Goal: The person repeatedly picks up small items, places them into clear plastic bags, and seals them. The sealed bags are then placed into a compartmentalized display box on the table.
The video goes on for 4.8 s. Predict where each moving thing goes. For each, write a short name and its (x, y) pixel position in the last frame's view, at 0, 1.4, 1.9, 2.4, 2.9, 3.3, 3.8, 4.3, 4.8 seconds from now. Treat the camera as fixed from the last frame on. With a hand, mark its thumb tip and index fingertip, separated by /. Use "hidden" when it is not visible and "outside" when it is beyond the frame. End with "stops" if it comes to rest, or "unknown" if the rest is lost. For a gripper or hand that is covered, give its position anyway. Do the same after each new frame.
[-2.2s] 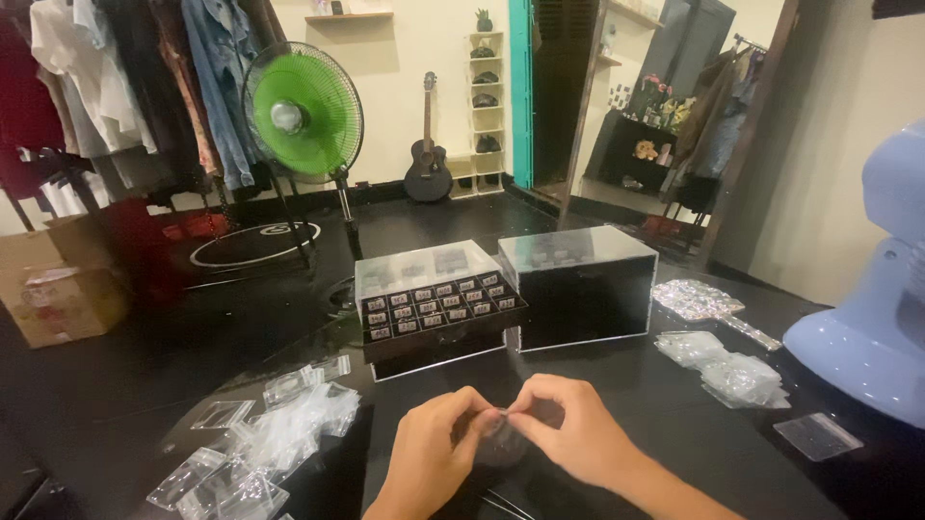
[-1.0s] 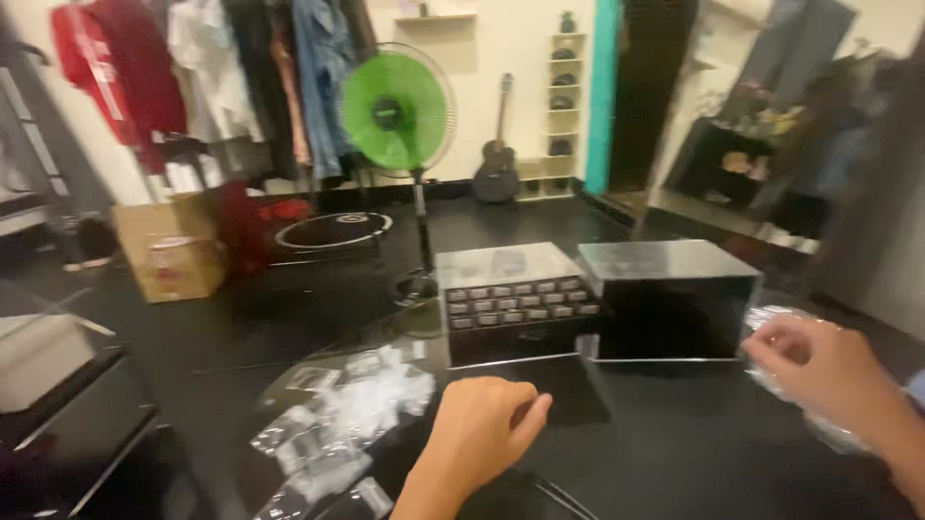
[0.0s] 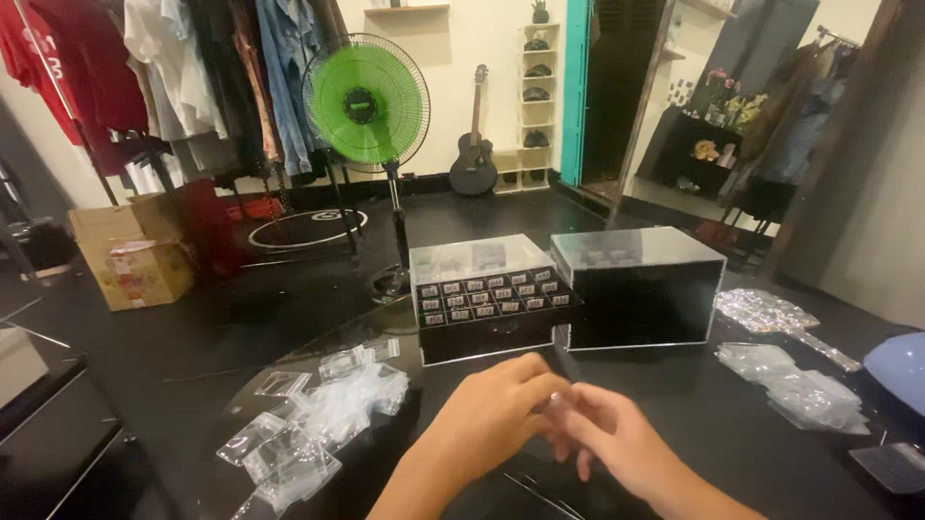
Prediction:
small clear zip bag: (554, 409) (561, 419) (562, 416) (545, 407) (538, 405) (523, 386) (523, 388) (552, 421) (556, 430)
left hand: (554, 417)/(560, 400) (574, 439)/(569, 391) (571, 435)/(570, 390) (560, 422)/(548, 393) (555, 419)/(543, 395) (544, 394)/(528, 376) (549, 396)/(530, 373) (546, 396)/(542, 404) (551, 405)/(537, 419)
right hand: (553, 407)/(547, 422) (586, 413)/(595, 428) (588, 415)/(596, 427) (523, 304)/(523, 311) (515, 307)/(513, 310) (512, 299)/(515, 305) (537, 365)/(531, 372) (561, 399)/(560, 405) (553, 401)/(560, 414)

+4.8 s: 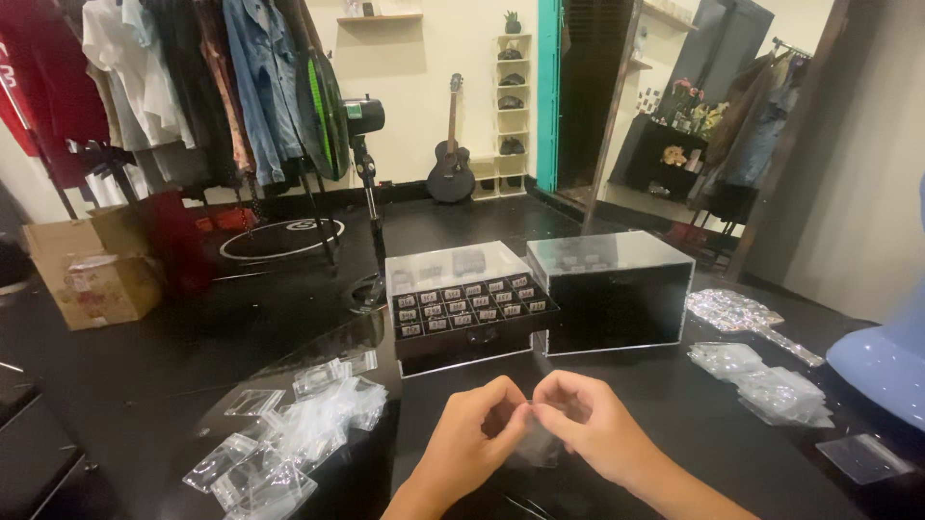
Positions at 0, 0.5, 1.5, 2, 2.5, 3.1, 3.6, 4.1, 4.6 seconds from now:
small clear zip bag: (536, 436) (525, 435) (530, 431) (518, 434) (556, 410) hidden hidden hidden hidden
left hand: (530, 411)/(517, 426) (513, 409)/(505, 424) (528, 408)/(523, 422) (521, 400)/(523, 413) (526, 403)/(531, 382) (512, 414)/(509, 421) (336, 416)/(322, 391) (314, 424)/(320, 388) (521, 402)/(534, 370)
right hand: (532, 406)/(540, 420) (534, 404)/(537, 417) (541, 407)/(535, 405) (538, 409)/(537, 418) (568, 390)/(565, 400) (728, 353)/(749, 336) (611, 372)/(624, 389) (582, 395)/(591, 412) (540, 400)/(529, 424)

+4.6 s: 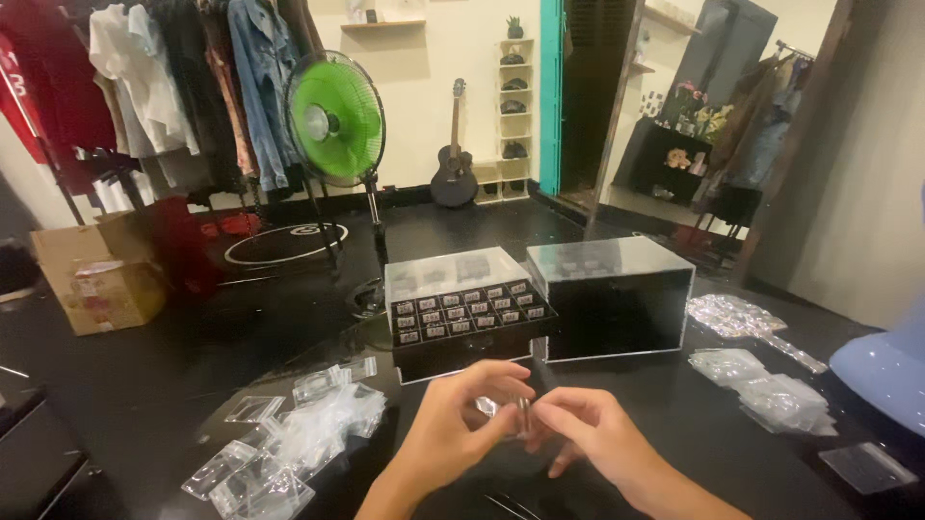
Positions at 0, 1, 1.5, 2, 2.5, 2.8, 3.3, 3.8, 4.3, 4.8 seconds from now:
small clear zip bag: (504, 415) (519, 448) (534, 454) (512, 443) (510, 422) (497, 415) (491, 416) (493, 417) (489, 415) (488, 407)
left hand: (515, 409)/(529, 377) (513, 418)/(516, 428) (496, 454)/(539, 453) (536, 462)/(524, 422) (523, 435)/(510, 407) (510, 422)/(498, 406) (506, 421)/(491, 411) (505, 422)/(489, 413) (501, 424)/(488, 411) (503, 419)/(487, 405)
right hand: (536, 406)/(525, 430) (531, 419)/(532, 431) (531, 442)/(541, 447) (530, 444)/(537, 435) (539, 389)/(540, 390) (479, 297)/(480, 303) (482, 306)/(475, 312) (478, 309)/(473, 312) (478, 307)/(473, 312) (478, 294)/(481, 300)

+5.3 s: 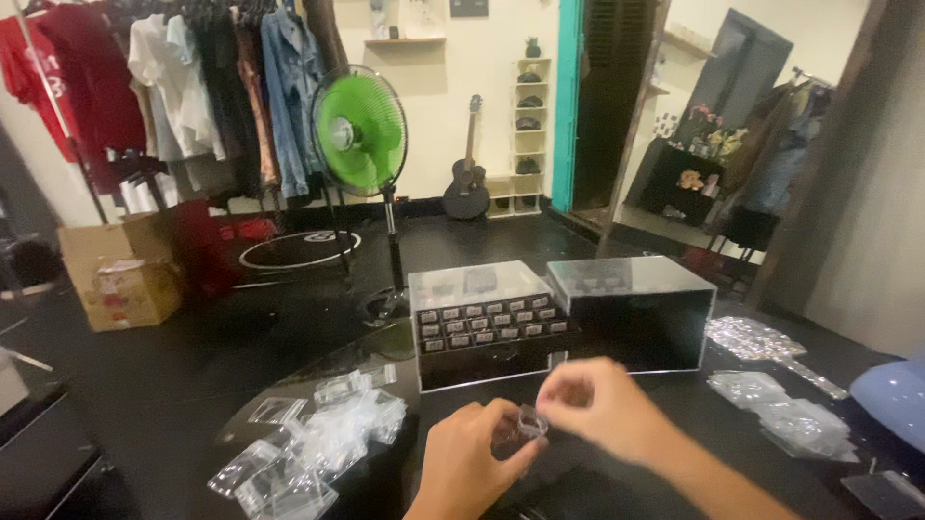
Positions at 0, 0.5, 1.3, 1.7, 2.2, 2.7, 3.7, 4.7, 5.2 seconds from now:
small clear zip bag: (523, 428) (526, 447) (548, 464) (544, 456) (535, 452) (540, 459) (533, 463) (687, 366) (794, 425)
left hand: (539, 446)/(519, 424) (547, 459)/(527, 444) (539, 445)/(531, 456) (536, 436)/(536, 446) (533, 439)/(534, 436) (533, 440)/(531, 443) (531, 437)/(527, 449) (522, 442)/(532, 426) (521, 455)/(526, 452)
right hand: (538, 410)/(542, 413) (546, 435)/(541, 444) (542, 443)/(549, 447) (543, 433)/(544, 442) (545, 430)/(547, 443) (548, 426)/(550, 439) (545, 440)/(546, 448) (681, 343)/(685, 358) (802, 416)/(818, 397)

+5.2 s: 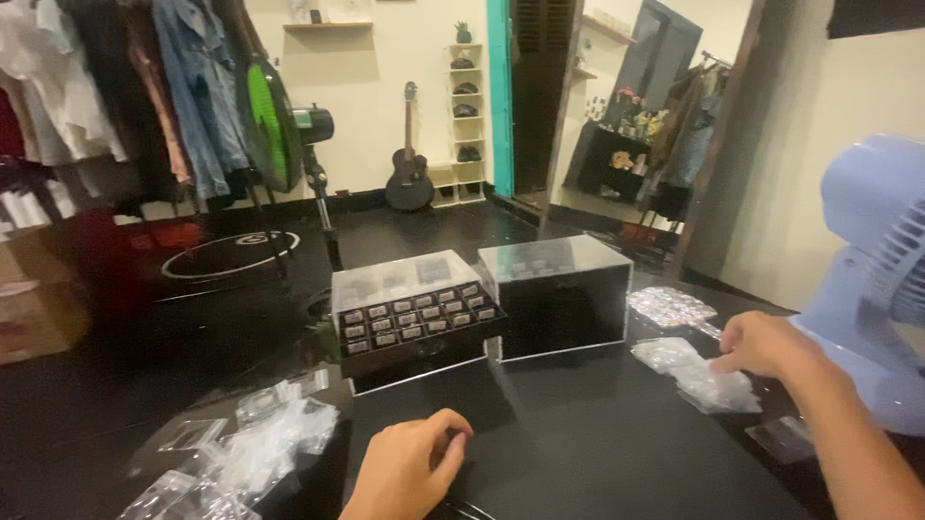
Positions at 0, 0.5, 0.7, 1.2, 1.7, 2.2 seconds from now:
small clear zip bag: hidden hidden hidden hidden (227, 453) (470, 429)
left hand: (460, 445)/(464, 441) (314, 417)/(293, 428) (284, 444)/(286, 417) (261, 452)/(248, 429) (243, 442)/(259, 424) (470, 400)/(476, 405)
right hand: (714, 373)/(726, 354) (572, 413)/(585, 421) (560, 422)/(576, 430) (555, 429)/(572, 433) (544, 431)/(559, 440) (486, 415)/(470, 419)

